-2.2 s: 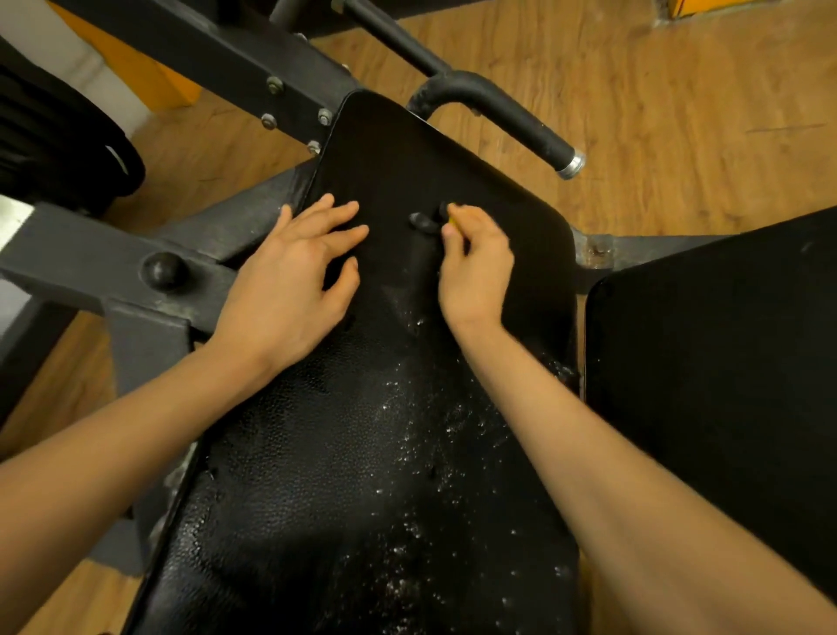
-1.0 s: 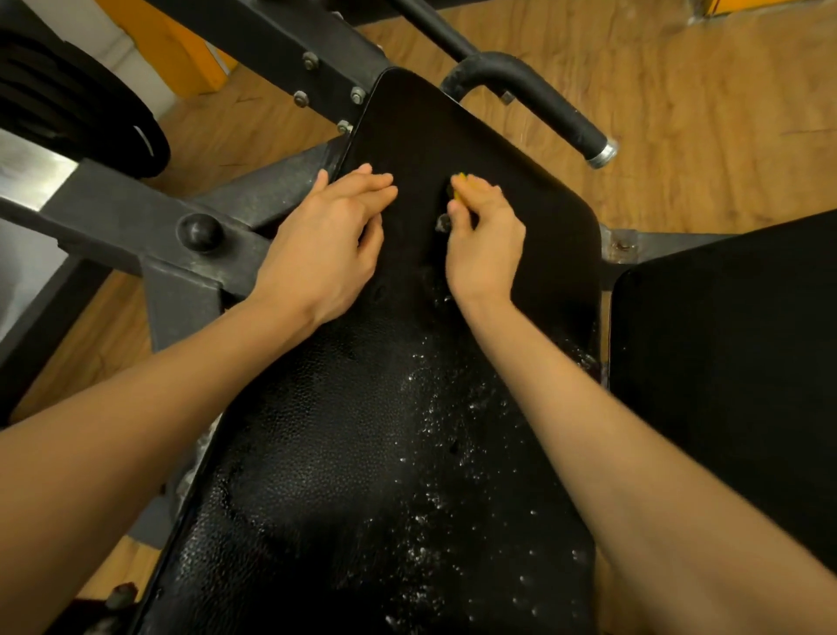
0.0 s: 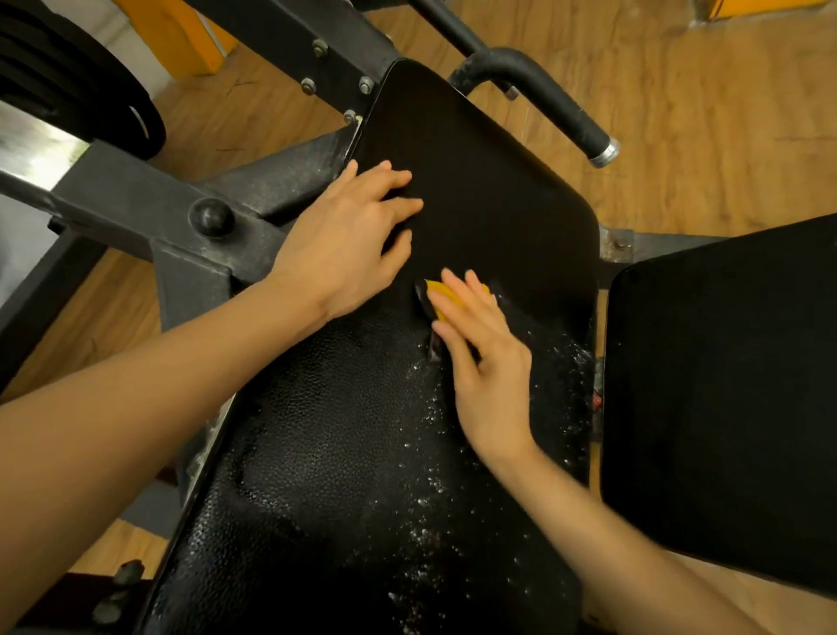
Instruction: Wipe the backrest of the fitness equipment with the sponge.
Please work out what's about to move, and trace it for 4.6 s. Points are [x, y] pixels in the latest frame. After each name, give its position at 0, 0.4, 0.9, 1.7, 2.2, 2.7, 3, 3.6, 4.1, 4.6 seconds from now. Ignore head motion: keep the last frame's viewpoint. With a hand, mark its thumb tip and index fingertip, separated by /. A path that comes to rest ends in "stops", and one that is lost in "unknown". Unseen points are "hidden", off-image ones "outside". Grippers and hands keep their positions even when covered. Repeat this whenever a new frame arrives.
yellow and black sponge: [447, 304] [478, 318] [507, 324] [551, 354] [570, 346] [576, 376] [560, 397] [483, 370] [456, 374] [523, 374]
left hand: [407, 225]/[417, 186] [393, 309]/[411, 267] [394, 309]/[411, 266] [397, 310]/[410, 265] [399, 312]/[410, 265] [402, 310]/[412, 261] [399, 310]/[410, 262] [398, 307]/[410, 260] [398, 305]/[411, 260] [382, 305]/[406, 261]
right hand: [437, 325]/[432, 285] [468, 336]/[467, 297] [505, 344]/[501, 308] [545, 383]/[548, 337] [567, 382]/[578, 323] [568, 411]/[582, 348] [569, 430]/[582, 359] [472, 400]/[480, 352] [450, 399]/[451, 360] [513, 390]/[520, 354]

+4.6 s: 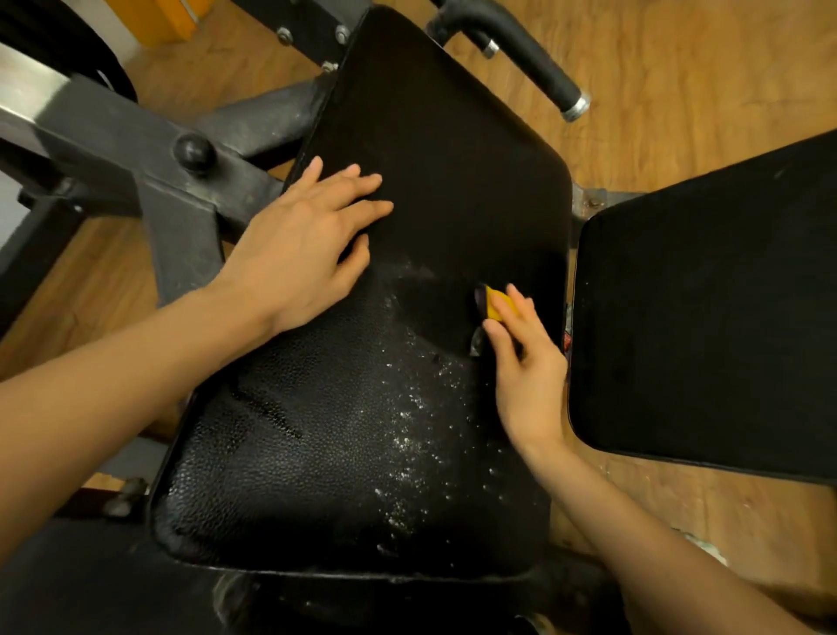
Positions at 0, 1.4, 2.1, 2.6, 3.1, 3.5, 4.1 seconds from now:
yellow and black sponge: [497, 308] [374, 294] [422, 332] [495, 346] [508, 310] [530, 315] [527, 450]
left hand: [363, 237]/[385, 198] [302, 280]/[321, 221] [300, 271]/[319, 215] [317, 283]/[335, 230] [331, 385]/[351, 315] [335, 382]/[353, 314] [337, 381]/[353, 311]
right hand: [487, 322]/[495, 290] [358, 315]/[367, 274] [421, 350]/[421, 313] [491, 355]/[491, 325] [510, 324]/[512, 296] [532, 340]/[533, 306] [522, 474]/[528, 430]

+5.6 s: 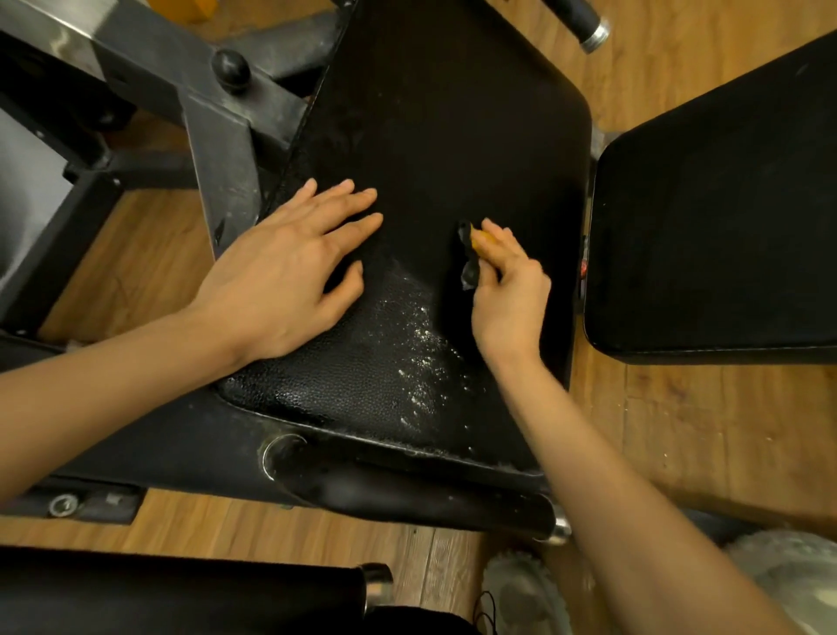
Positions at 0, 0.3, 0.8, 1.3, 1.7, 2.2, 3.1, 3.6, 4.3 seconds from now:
yellow and black sponge: [481, 246] [452, 255] [425, 210] [396, 310] [390, 326] [408, 373] [324, 365] [420, 377] [467, 415]
left hand: [362, 262]/[376, 212] [363, 263]/[376, 212] [316, 266]/[336, 200] [304, 256]/[332, 201] [298, 256]/[334, 206] [293, 250]/[333, 204] [288, 249]/[337, 208] [298, 250]/[343, 215] [388, 326]/[414, 275]
right hand: [485, 267]/[474, 232] [463, 272]/[444, 239] [429, 230]/[408, 195] [403, 345]/[381, 308] [401, 361]/[373, 330] [423, 403]/[388, 382] [344, 396]/[307, 385] [438, 407]/[406, 386] [474, 439]/[444, 425]

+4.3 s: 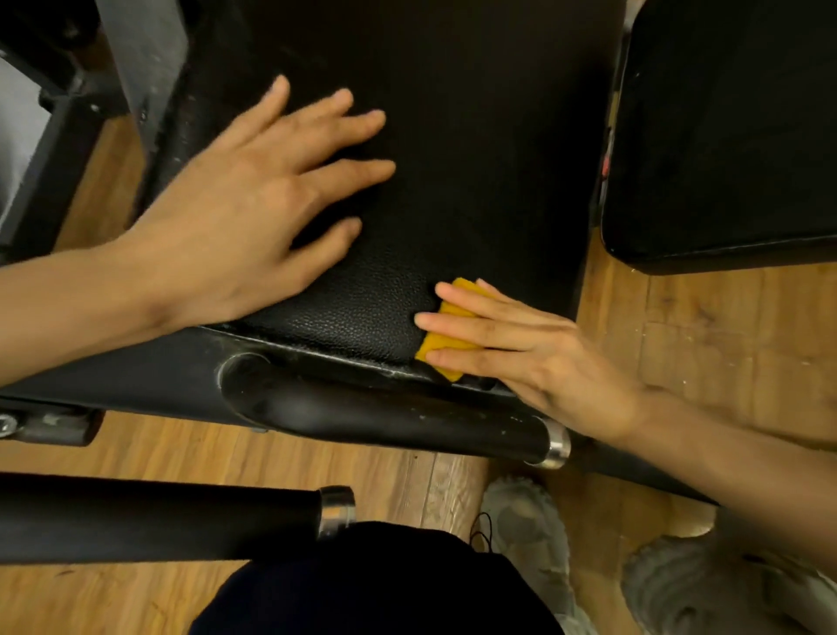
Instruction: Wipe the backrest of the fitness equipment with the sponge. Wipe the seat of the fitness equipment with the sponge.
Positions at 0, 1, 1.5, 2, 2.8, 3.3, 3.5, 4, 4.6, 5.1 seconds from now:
yellow and black sponge: [455, 333] [520, 351] [525, 355] [578, 278] [576, 264] [576, 320] [581, 328] [615, 364] hidden hidden
left hand: [351, 222]/[385, 160] [378, 250]/[409, 196] [375, 249]/[409, 196] [380, 249]/[411, 195] [382, 245]/[413, 200] [380, 245]/[406, 200] [378, 247]/[410, 202] [367, 293]/[402, 221] unknown
right hand: [462, 358]/[429, 344] [524, 383]/[495, 354] [531, 377]/[510, 342] [575, 298]/[571, 259] [576, 282]/[579, 244] [562, 335]/[577, 290] [557, 337]/[576, 291] [592, 388]/[596, 334] unknown

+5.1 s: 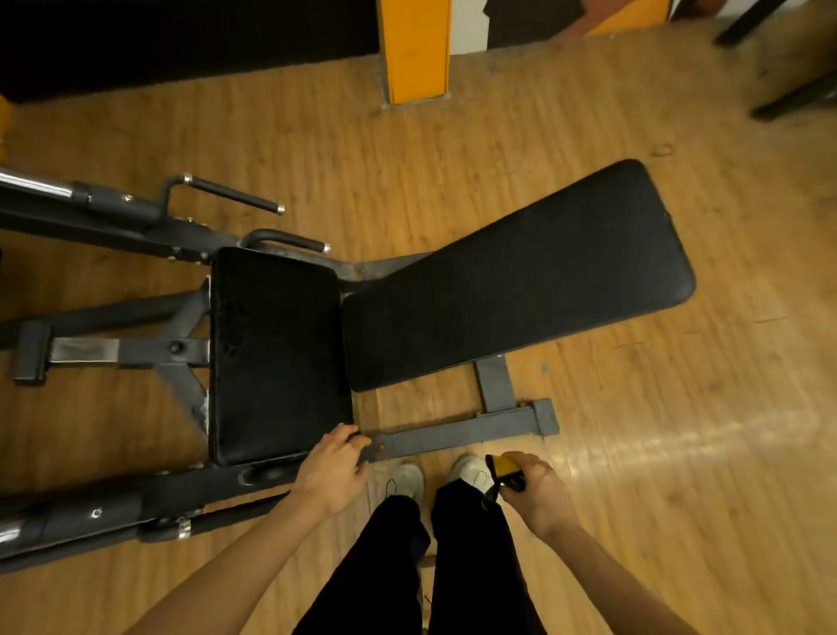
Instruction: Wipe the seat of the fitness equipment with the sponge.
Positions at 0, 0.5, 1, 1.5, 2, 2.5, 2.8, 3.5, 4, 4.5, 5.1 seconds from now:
yellow and black sponge: [506, 473] [610, 612] outside outside outside outside outside outside outside outside outside
left hand: [369, 458]/[371, 432] [464, 476]/[472, 457] [588, 482]/[586, 466] [724, 466]/[710, 457] outside outside outside outside outside outside outside
right hand: [502, 488]/[498, 463] [591, 616]/[604, 608] outside outside outside outside outside outside outside outside outside

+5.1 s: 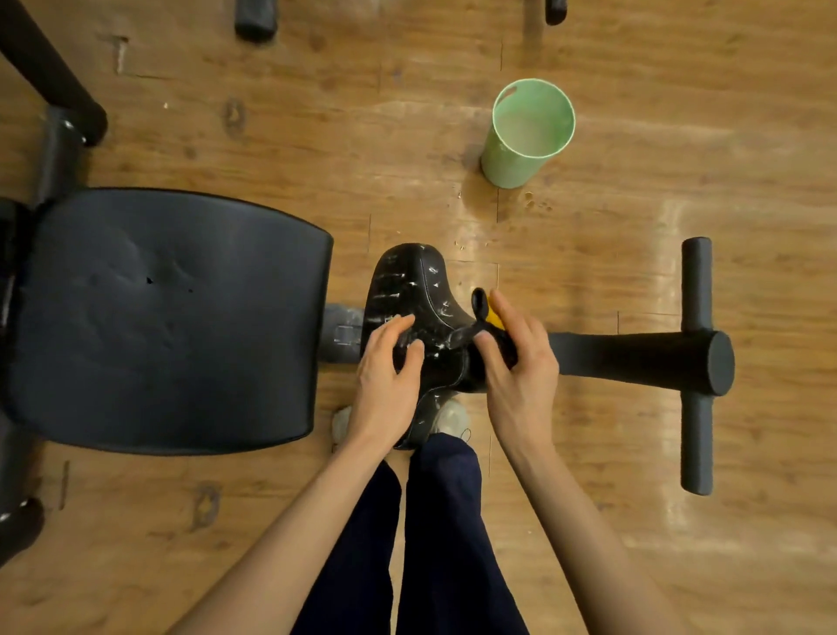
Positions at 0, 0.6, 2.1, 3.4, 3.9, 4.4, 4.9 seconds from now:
yellow and black sponge: [492, 325] [487, 311] [474, 323] [448, 294] [428, 249] stops
left hand: [417, 338]/[414, 310] [436, 340]/[421, 309] [425, 313]/[408, 290] [422, 312]/[408, 290] [398, 277]/[379, 258] [401, 280]/[386, 262] [402, 279]/[386, 259]
right hand: [480, 331]/[494, 289] [494, 318]/[484, 291] [480, 319]/[464, 315] [440, 295]/[431, 278] [425, 253]/[421, 238] [427, 256]/[422, 239] [432, 256]/[423, 235]

